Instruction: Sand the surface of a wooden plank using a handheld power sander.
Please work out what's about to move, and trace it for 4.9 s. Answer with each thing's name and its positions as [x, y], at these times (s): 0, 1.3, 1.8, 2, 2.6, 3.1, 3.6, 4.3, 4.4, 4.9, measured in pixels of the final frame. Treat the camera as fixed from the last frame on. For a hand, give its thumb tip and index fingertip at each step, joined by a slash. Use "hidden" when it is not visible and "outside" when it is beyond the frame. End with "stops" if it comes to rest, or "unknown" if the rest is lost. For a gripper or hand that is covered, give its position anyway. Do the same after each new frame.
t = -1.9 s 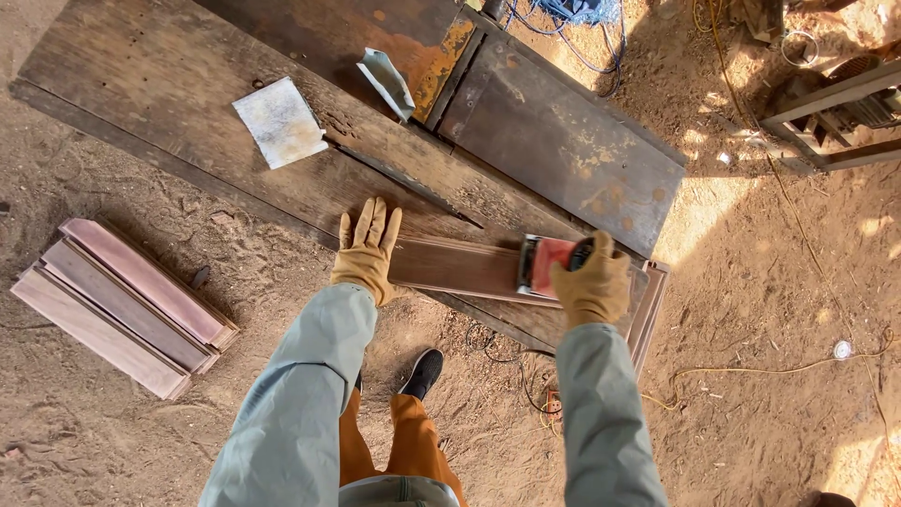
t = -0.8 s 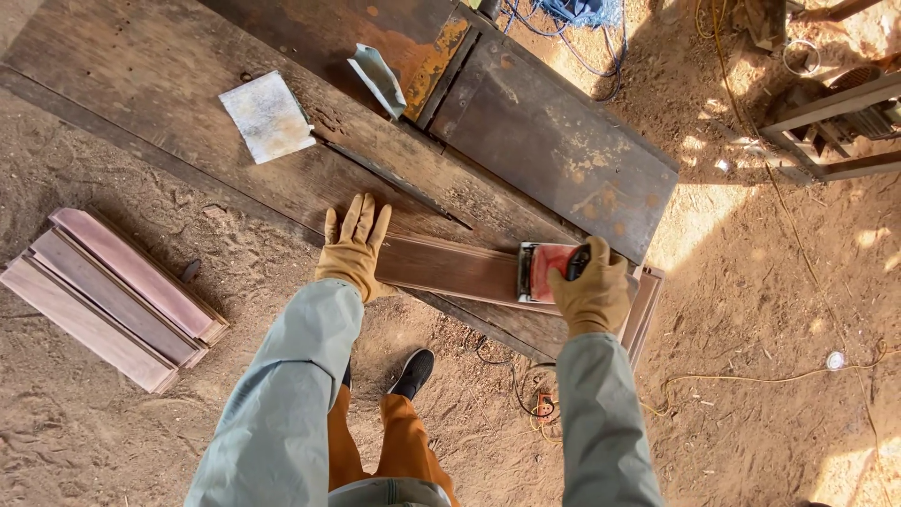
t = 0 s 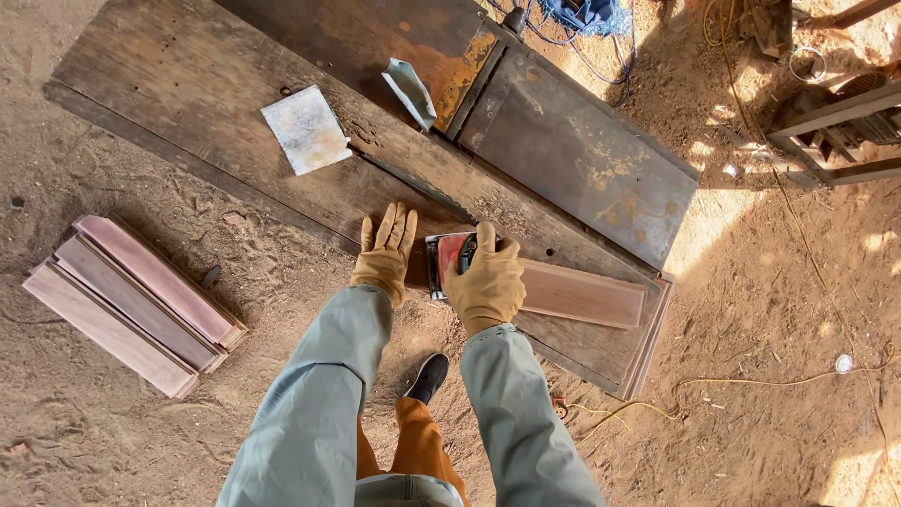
red and black power sander: [459, 265] [619, 293] [546, 277] [518, 273] [470, 265] [608, 287] [637, 304] [532, 277] [513, 274] [467, 267]
left hand: [413, 298]/[409, 211] [439, 304]/[421, 213] [435, 305]/[414, 213] [429, 306]/[411, 212] [416, 299]/[411, 214] [436, 304]/[419, 215] [437, 308]/[419, 217] [428, 302]/[411, 214] [423, 301]/[409, 214] [416, 299]/[407, 215]
right hand: [453, 262]/[481, 233] [622, 293]/[657, 271] [543, 272]/[576, 246] [514, 266]/[545, 240] [463, 258]/[491, 233] [609, 285]/[647, 262] [642, 300]/[676, 281] [527, 273]/[558, 243] [509, 271]/[539, 243] [458, 259]/[485, 227]

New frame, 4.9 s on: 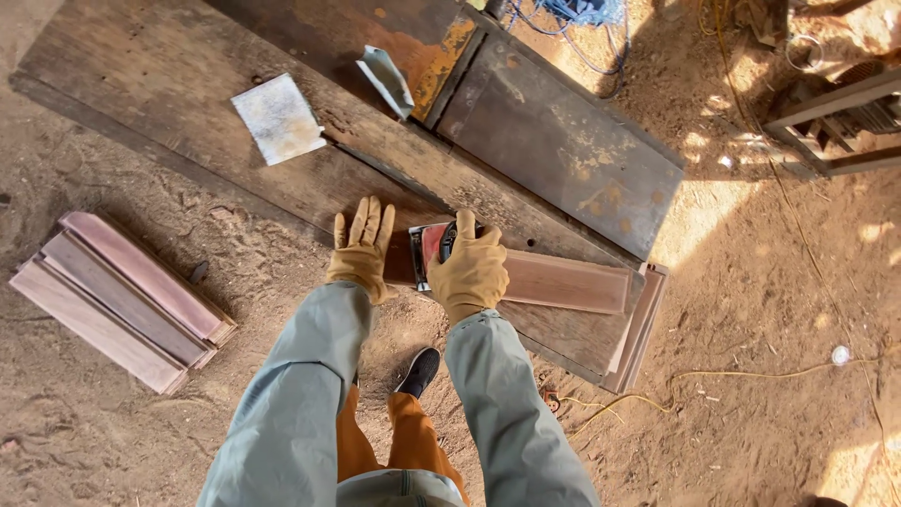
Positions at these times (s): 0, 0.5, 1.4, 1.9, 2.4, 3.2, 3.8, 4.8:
red and black power sander: [443, 256] [586, 273] [617, 292] [525, 269] [432, 251] [543, 264] [625, 285] [484, 259]
left hand: [397, 290]/[387, 205] [414, 295]/[397, 205] [418, 299]/[395, 202] [399, 287]/[386, 200] [392, 281]/[383, 201] [417, 293]/[403, 203] [415, 293]/[401, 203] [409, 291]/[390, 203]
right hand: [435, 249]/[462, 217] [588, 272]/[626, 247] [616, 292]/[655, 268] [522, 269]/[556, 239] [427, 249]/[459, 216] [540, 261]/[578, 236] [628, 283]/[670, 263] [480, 255]/[509, 228]

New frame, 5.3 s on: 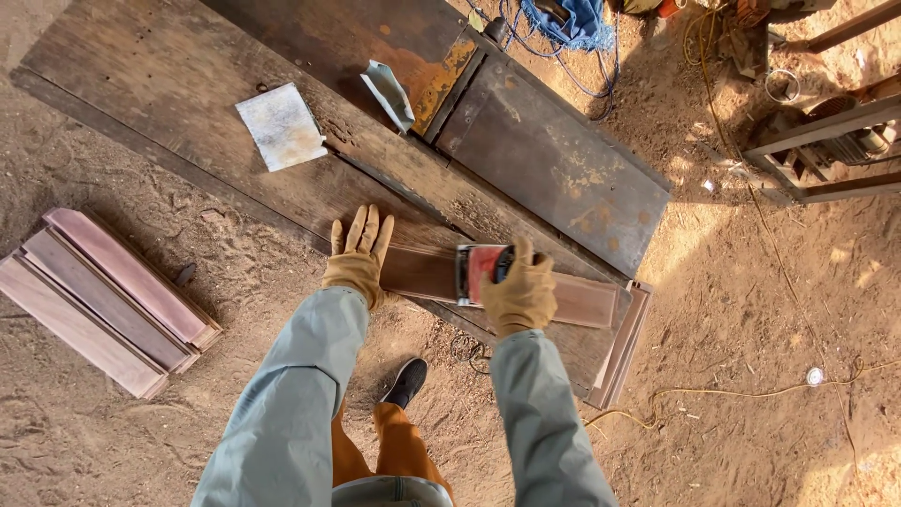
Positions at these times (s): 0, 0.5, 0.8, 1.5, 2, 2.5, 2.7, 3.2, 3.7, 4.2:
red and black power sander: [490, 275] [596, 295] [621, 302] [538, 283] [442, 266] [508, 285] [566, 300] [623, 315] [578, 310] [564, 302]
reddish-brown wooden plank: [476, 282] [481, 283] [483, 279] [477, 279] [469, 278] [487, 287] [490, 292] [508, 305] [503, 304] [496, 301]
left hand: [405, 305]/[385, 215] [407, 306]/[388, 215] [408, 306]/[390, 214] [402, 305]/[384, 213] [385, 294]/[381, 212] [416, 312]/[400, 224] [424, 317]/[406, 229] [521, 342]/[503, 266] [503, 344]/[480, 262] [488, 344]/[473, 262]
right hand: [486, 269]/[517, 242] [597, 297]/[636, 274] [623, 301]/[664, 279] [534, 283]/[566, 257] [439, 262]/[468, 233] [508, 277]/[535, 257] [566, 295]/[596, 274] [624, 311]/[652, 292] [574, 307]/[602, 281] [564, 295]/[591, 274]

